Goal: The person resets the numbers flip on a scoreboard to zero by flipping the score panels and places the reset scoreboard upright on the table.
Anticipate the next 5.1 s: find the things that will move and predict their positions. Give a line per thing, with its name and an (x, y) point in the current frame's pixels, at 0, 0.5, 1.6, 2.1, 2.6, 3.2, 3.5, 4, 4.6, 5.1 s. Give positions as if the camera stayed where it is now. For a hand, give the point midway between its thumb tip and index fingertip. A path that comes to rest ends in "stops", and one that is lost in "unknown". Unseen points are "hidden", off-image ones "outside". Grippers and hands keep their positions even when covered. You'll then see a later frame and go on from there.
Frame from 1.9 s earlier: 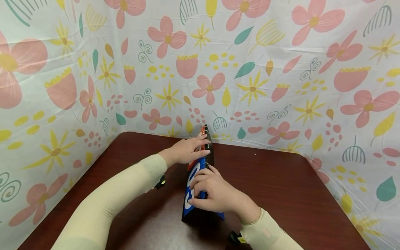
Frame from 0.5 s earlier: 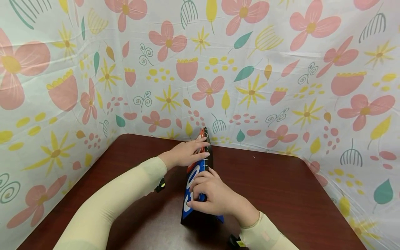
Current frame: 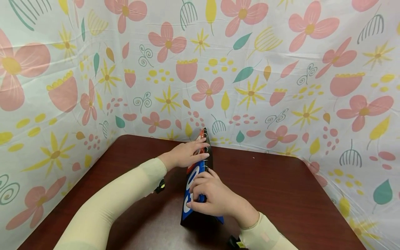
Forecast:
right hand: (198, 205) (198, 204) (212, 192) (213, 194) (220, 195) (239, 184) (244, 179) (248, 174) (247, 170) (242, 171)

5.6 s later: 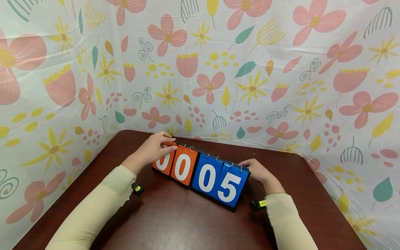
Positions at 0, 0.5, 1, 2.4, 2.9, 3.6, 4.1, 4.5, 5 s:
right hand: (242, 168) (254, 152) (261, 139) (226, 197) (234, 174) (248, 153) (237, 171) (241, 170) (245, 169)

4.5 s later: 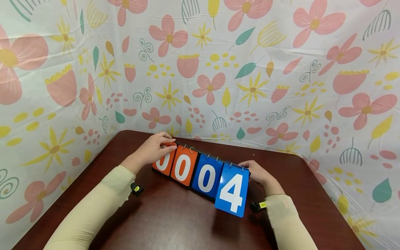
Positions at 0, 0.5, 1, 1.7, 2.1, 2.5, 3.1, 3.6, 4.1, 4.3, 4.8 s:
right hand: (241, 170) (245, 170) (245, 166) (247, 155) (254, 152) (262, 141) (232, 192) (224, 196) (223, 199) (221, 200) (216, 196)

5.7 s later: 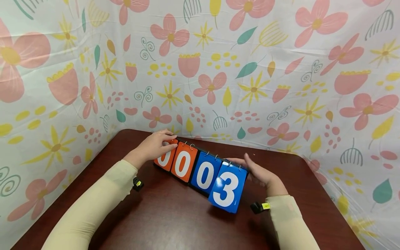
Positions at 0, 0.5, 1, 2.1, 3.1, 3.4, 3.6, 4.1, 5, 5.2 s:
right hand: (240, 156) (238, 170) (247, 170) (246, 162) (255, 151) (261, 143) (262, 141) (251, 145) (235, 187) (232, 191)

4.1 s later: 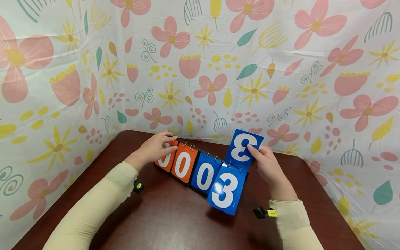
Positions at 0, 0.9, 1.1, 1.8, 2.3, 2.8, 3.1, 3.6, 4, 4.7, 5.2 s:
right hand: (251, 146) (235, 188) (232, 192) (230, 195) (230, 196) (229, 195) (228, 195) (227, 196) (226, 197) (225, 186) (240, 162)

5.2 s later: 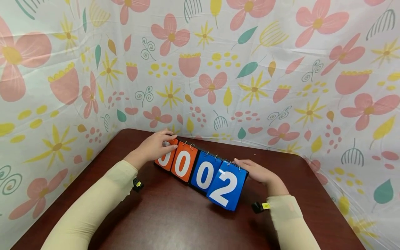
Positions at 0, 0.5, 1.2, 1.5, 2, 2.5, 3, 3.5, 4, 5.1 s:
right hand: (240, 162) (239, 172) (246, 167) (246, 164) (244, 160) (249, 155) (263, 141) (240, 168) (223, 193) (221, 199)

